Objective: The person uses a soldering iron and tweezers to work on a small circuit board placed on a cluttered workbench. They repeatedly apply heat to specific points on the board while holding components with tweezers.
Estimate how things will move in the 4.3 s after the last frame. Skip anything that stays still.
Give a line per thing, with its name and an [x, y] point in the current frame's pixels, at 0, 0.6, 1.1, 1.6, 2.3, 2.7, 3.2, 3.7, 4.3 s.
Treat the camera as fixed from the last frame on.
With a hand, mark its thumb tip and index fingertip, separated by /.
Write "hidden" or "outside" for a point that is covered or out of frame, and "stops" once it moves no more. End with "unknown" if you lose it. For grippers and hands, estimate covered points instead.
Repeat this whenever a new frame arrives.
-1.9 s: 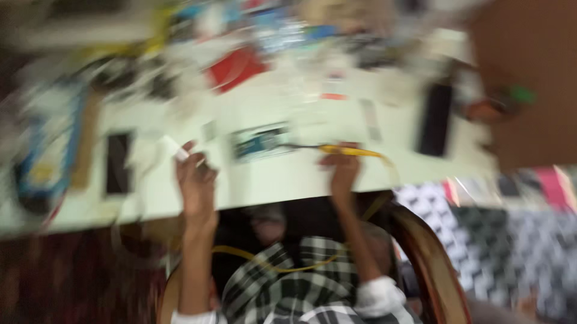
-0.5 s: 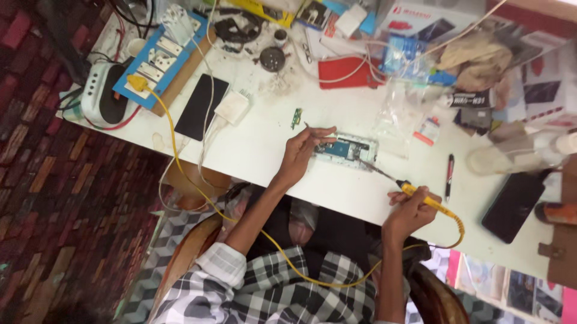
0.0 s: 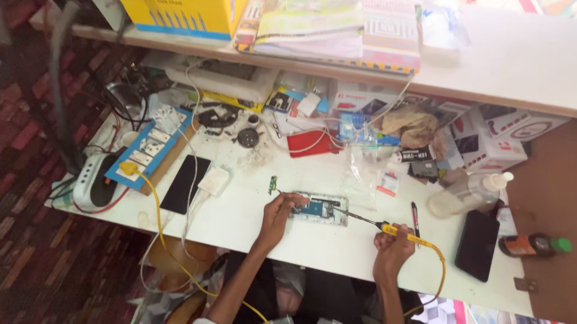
yellow soldering iron: [391, 230] [388, 227] [386, 223] [385, 217] [379, 214] stops
metal tweezers: [288, 197] [289, 192] [288, 180] [280, 178] [288, 177] [287, 180] [289, 182] stops
opened phone with blue circuit board: [319, 209] [320, 206] [319, 196] stops
left hand: [292, 203]/[300, 201] [289, 189]/[299, 189] [290, 185]/[297, 185] [286, 180]/[293, 178] [289, 181]/[297, 180] [290, 182]/[296, 181] [292, 183]/[298, 182] [292, 189]/[298, 192] [291, 189]/[297, 192]
right hand: [406, 227]/[397, 231] [394, 217]/[387, 221] [396, 222]/[388, 225] [396, 214]/[387, 218] stops

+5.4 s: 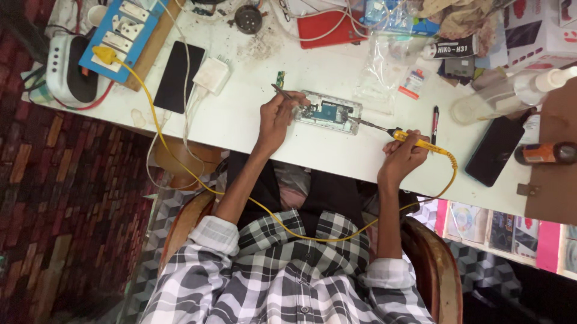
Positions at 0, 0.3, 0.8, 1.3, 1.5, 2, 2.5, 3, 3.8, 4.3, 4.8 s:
yellow soldering iron: [403, 136] [403, 134] [403, 135] [403, 137] [402, 136] [404, 134] [404, 136] [403, 136] [404, 132] [413, 128] [416, 129]
metal tweezers: [286, 95] [284, 93] [290, 97] [298, 105] [297, 104] [299, 102] [297, 103] [295, 101] [290, 101] [294, 94] [289, 97]
left hand: [291, 100]/[301, 95] [292, 100]/[300, 96] [297, 103]/[304, 103] [301, 109]/[307, 112] [300, 110]/[306, 114] [301, 108]/[308, 108] [302, 108]/[307, 111] [301, 108]/[307, 111] [296, 106]/[304, 103] [299, 98]/[309, 98] [296, 106]/[305, 108]
right hand: [417, 130]/[406, 134] [418, 130]/[407, 136] [417, 130]/[406, 135] [418, 131]/[407, 136] [417, 131]/[407, 136] [418, 131]/[407, 135] [419, 132]/[408, 136] [418, 131]/[407, 136] [419, 128]/[410, 133] [426, 124]/[417, 127] [432, 124]/[419, 128]

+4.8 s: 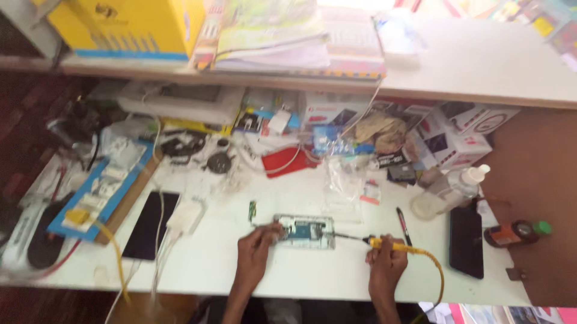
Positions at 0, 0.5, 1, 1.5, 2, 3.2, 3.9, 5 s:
metal tweezers: [265, 229] [272, 229] [265, 221] [252, 214] [110, 323] [272, 237] [266, 222] [265, 222]
opened phone with blue circuit board: [304, 231] [310, 232] [309, 228] [307, 226] [320, 242] [307, 231] stops
left hand: [272, 236]/[280, 237] [277, 231]/[284, 232] [276, 228]/[282, 220] [264, 218]/[274, 217] [244, 270]/[264, 265] [277, 234]/[284, 232] [275, 226]/[281, 225] [273, 225]/[280, 224]

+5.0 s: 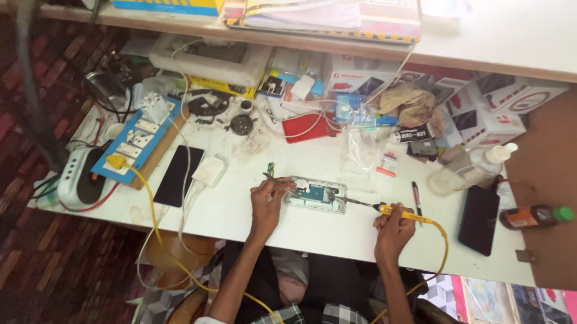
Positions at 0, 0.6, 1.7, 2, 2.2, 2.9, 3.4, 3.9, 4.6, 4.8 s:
yellow soldering iron: [389, 210] [389, 208] [392, 211] [399, 215] [400, 215] [395, 212] [382, 210] [375, 207] [376, 204] [378, 209]
metal tweezers: [276, 181] [276, 178] [268, 173] [286, 166] [307, 181] [300, 190] [289, 177] [304, 173] [299, 181] [287, 167]
opened phone with blue circuit board: [316, 194] [317, 193] [317, 192] [316, 191] [320, 192] [307, 184] [313, 192] [317, 190] [320, 196] [320, 196]
left hand: [283, 184]/[290, 185] [286, 184]/[291, 183] [278, 179]/[287, 180] [295, 173]/[293, 170] [310, 190]/[299, 170] [302, 204]/[287, 195] [308, 187]/[289, 187] [308, 186]/[298, 177] [300, 189]/[297, 188] [289, 174]/[301, 179]
right hand: [399, 202]/[390, 207] [400, 202]/[390, 208] [402, 204]/[396, 211] [409, 210]/[404, 215] [412, 211]/[406, 215] [408, 205]/[400, 214] [392, 204]/[387, 211] [381, 202]/[376, 206] [382, 203]/[380, 204] [386, 203]/[382, 209]

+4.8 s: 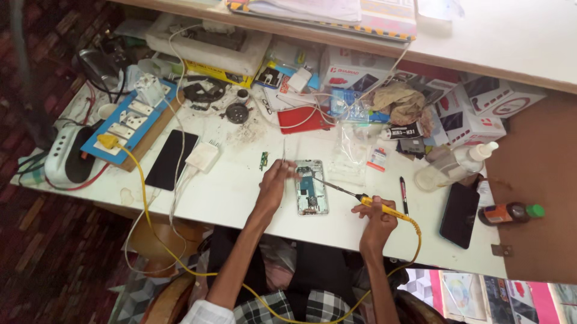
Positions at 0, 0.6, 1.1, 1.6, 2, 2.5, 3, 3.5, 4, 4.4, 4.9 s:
metal tweezers: [284, 157] [290, 153] [301, 165] [296, 162] [290, 154] [274, 154] [339, 213] [288, 161] [299, 156] [295, 155] [293, 153]
left hand: [286, 164]/[297, 169] [296, 164]/[302, 157] [303, 167]/[309, 166] [301, 166]/[307, 166] [299, 163]/[303, 162] [286, 163]/[290, 161] [343, 226]/[358, 234] [294, 163]/[304, 168] [305, 162]/[312, 164] [301, 160]/[307, 160] [299, 159]/[305, 159]

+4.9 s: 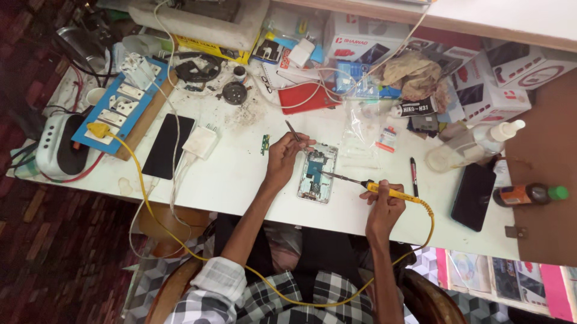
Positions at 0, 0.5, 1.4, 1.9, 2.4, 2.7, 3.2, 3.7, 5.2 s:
yellow soldering iron: [375, 188] [375, 188] [390, 191] [380, 181] [390, 189] [451, 187] [381, 182] [376, 192] [376, 190]
right hand: [384, 181]/[379, 190] [385, 182]/[380, 191] [400, 184]/[394, 190] [387, 177]/[383, 183] [410, 181]/[402, 187] [465, 194]/[454, 194] [394, 177]/[385, 184] [388, 186]/[381, 193] [388, 185]/[381, 191]

